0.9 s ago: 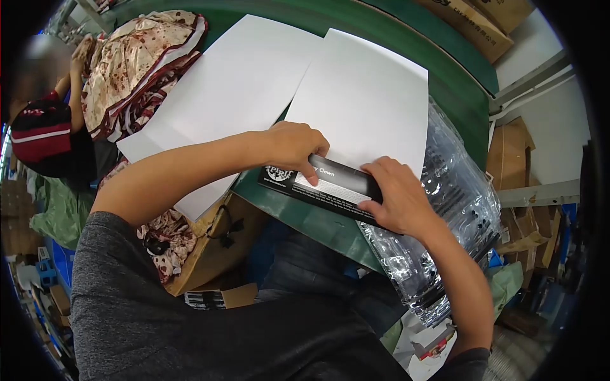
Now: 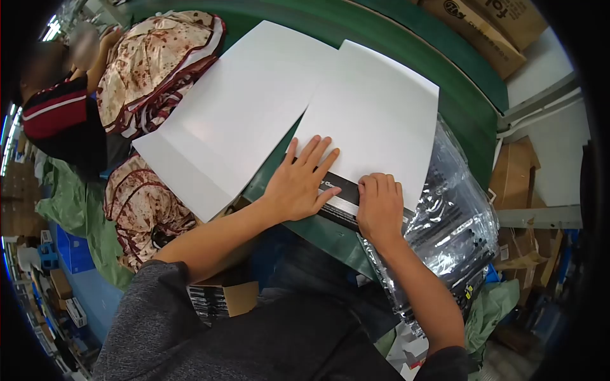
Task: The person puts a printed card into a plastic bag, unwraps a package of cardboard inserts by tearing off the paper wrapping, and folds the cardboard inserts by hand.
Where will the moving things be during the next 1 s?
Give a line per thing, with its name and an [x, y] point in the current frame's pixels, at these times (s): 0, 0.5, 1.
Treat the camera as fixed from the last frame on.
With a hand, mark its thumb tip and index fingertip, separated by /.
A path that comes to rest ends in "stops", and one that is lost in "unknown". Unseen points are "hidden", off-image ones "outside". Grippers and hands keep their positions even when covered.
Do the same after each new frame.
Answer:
white cardboard insert with black printed flap: [370, 138] [360, 151] [337, 128]
left hand: [338, 189]/[333, 152] [303, 213]/[306, 187] [168, 166]/[162, 164]
right hand: [361, 188]/[364, 183] [356, 228]/[365, 214] [367, 187]/[376, 173]

